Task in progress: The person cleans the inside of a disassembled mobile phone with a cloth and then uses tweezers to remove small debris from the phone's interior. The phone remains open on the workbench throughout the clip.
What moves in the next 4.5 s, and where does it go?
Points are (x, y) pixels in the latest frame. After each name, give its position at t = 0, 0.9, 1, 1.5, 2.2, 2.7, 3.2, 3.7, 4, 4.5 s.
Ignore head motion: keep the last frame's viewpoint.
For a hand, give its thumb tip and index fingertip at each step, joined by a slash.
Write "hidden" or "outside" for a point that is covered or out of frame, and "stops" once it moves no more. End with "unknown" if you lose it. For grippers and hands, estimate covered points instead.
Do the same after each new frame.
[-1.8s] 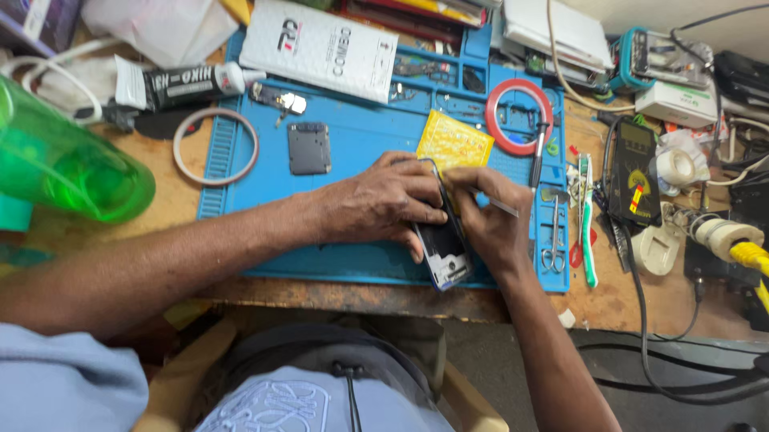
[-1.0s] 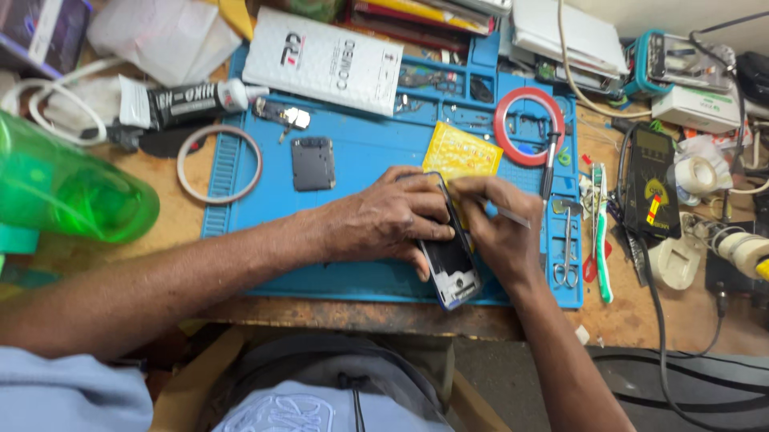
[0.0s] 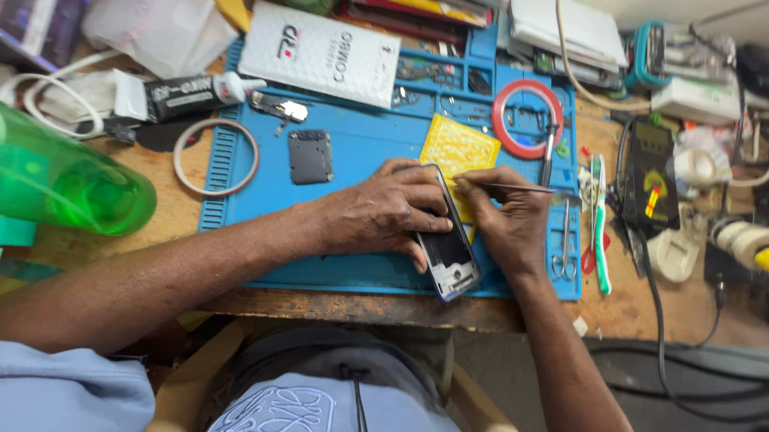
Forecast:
metal scalpel: (507, 187) (545, 258) (549, 259) (547, 255) (536, 257) stops
left hand: (414, 276)/(450, 232) (451, 196)/(449, 196) (450, 193)/(441, 194) (439, 199)/(441, 190) (408, 153)/(389, 152) (437, 195)/(428, 195) (443, 199)/(446, 193) (437, 191)/(444, 187) (436, 197)/(444, 189) (438, 244)/(451, 180)
right hand: (466, 179)/(466, 174) (511, 241)/(518, 233) (515, 244)/(525, 238) (511, 241)/(521, 234) (501, 242)/(505, 229) (497, 241)/(502, 230) (500, 240)/(506, 229) (501, 241)/(506, 228) (500, 240)/(505, 228) (495, 233)/(496, 218)

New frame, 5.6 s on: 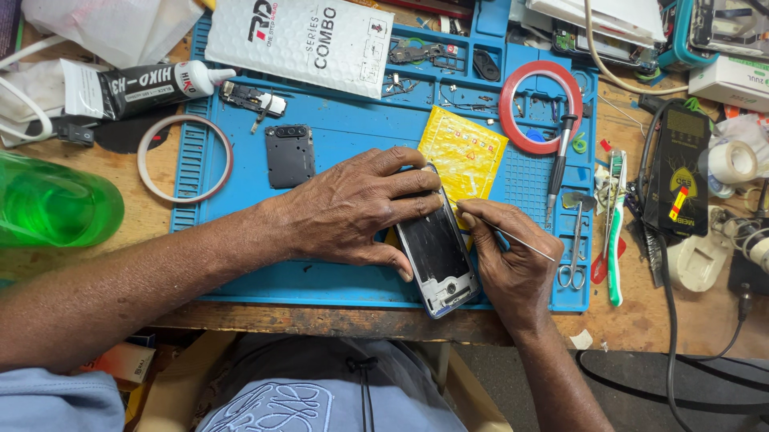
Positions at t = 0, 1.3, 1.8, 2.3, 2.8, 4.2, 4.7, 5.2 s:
metal scalpel: (507, 235) (501, 244) (504, 229) (509, 226) (512, 219) (506, 235) (504, 238) (510, 222)

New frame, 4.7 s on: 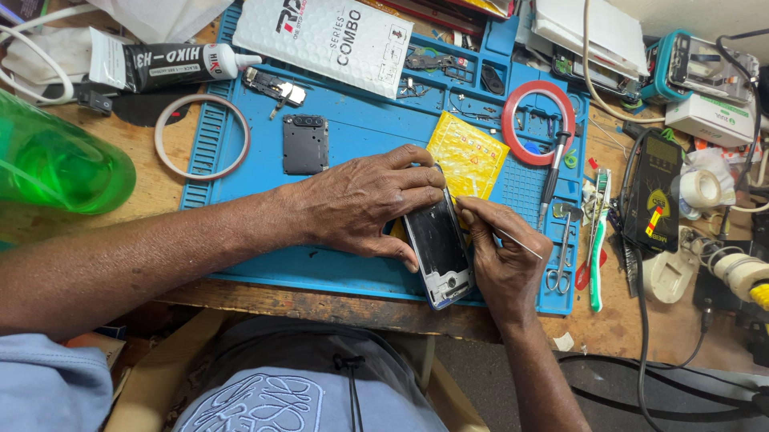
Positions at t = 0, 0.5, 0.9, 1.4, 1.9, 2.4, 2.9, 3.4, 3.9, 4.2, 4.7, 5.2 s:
metal scalpel: (503, 234) (508, 221) (512, 221) (506, 228) (509, 223) (513, 217) (510, 223) (505, 228) (510, 223) stops

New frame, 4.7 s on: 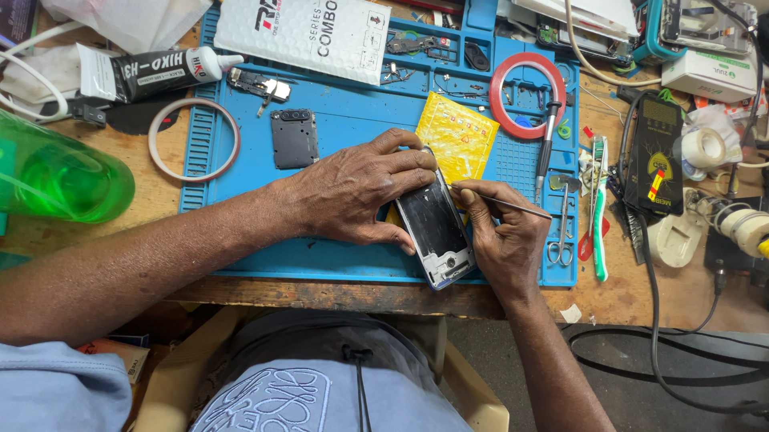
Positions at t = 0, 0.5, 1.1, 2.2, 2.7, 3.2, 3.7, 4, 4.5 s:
metal scalpel: (502, 203) (506, 201) (505, 199) (502, 204) (505, 203) (501, 205) (503, 204) (539, 199) (547, 212)
left hand: (407, 256)/(434, 178) (408, 256)/(433, 180) (407, 257)/(433, 179) (408, 254)/(434, 178) (405, 255)/(432, 180) (405, 258)/(431, 181) (404, 260)/(432, 180) (420, 230)/(436, 178) (442, 180)/(434, 179)
right hand: (462, 192)/(461, 185) (467, 193)/(462, 186) (465, 195)/(459, 188) (463, 194)/(460, 188) (464, 197)/(458, 190) (461, 196)/(458, 188) (458, 200)/(452, 190) (498, 186)/(493, 178) (504, 197)/(507, 187)

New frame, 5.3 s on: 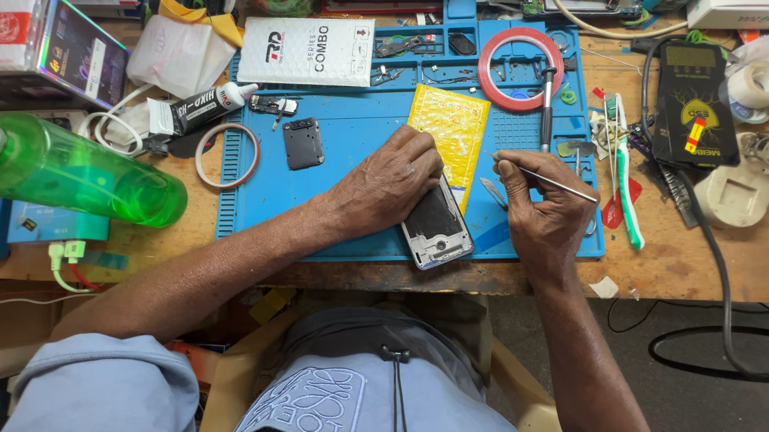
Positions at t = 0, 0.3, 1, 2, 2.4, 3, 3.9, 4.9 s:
opened phone frame: (430, 214) (430, 214) (428, 194) (425, 194) (425, 195) (425, 198) (425, 198) (427, 189)
metal scalpel: (546, 180) (537, 181) (501, 175) (495, 180) (494, 185) (534, 173) (527, 169) (492, 178)
left hand: (437, 187)/(432, 175) (403, 154)/(387, 151) (409, 226)/(428, 151) (402, 230)/(425, 151) (402, 234)/(424, 152) (432, 154)/(430, 153) (395, 108)/(381, 106) (407, 215)/(428, 166)
right hand: (496, 163)/(501, 153) (492, 169)/(493, 160) (464, 169)/(461, 156) (458, 170)/(456, 157) (459, 171)/(453, 157) (491, 161)/(490, 150) (482, 165)/(484, 153) (452, 165)/(452, 151)

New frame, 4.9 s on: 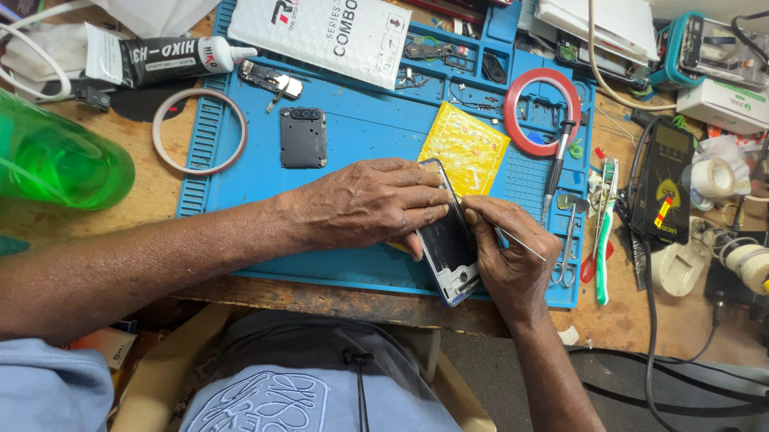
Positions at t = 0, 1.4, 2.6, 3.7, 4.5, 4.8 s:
metal scalpel: (508, 235) (512, 228) (514, 239) (553, 246) stops
left hand: (415, 256)/(445, 209) (413, 254)/(444, 209) (410, 258)/(444, 210) (434, 229)/(450, 199) (454, 192)/(457, 180) (455, 194)/(457, 183)
right hand: (467, 211)/(472, 198) (471, 212)/(469, 198) (475, 205)/(473, 195) (516, 229)/(517, 218) (520, 232)/(522, 220) (522, 231)/(524, 219)

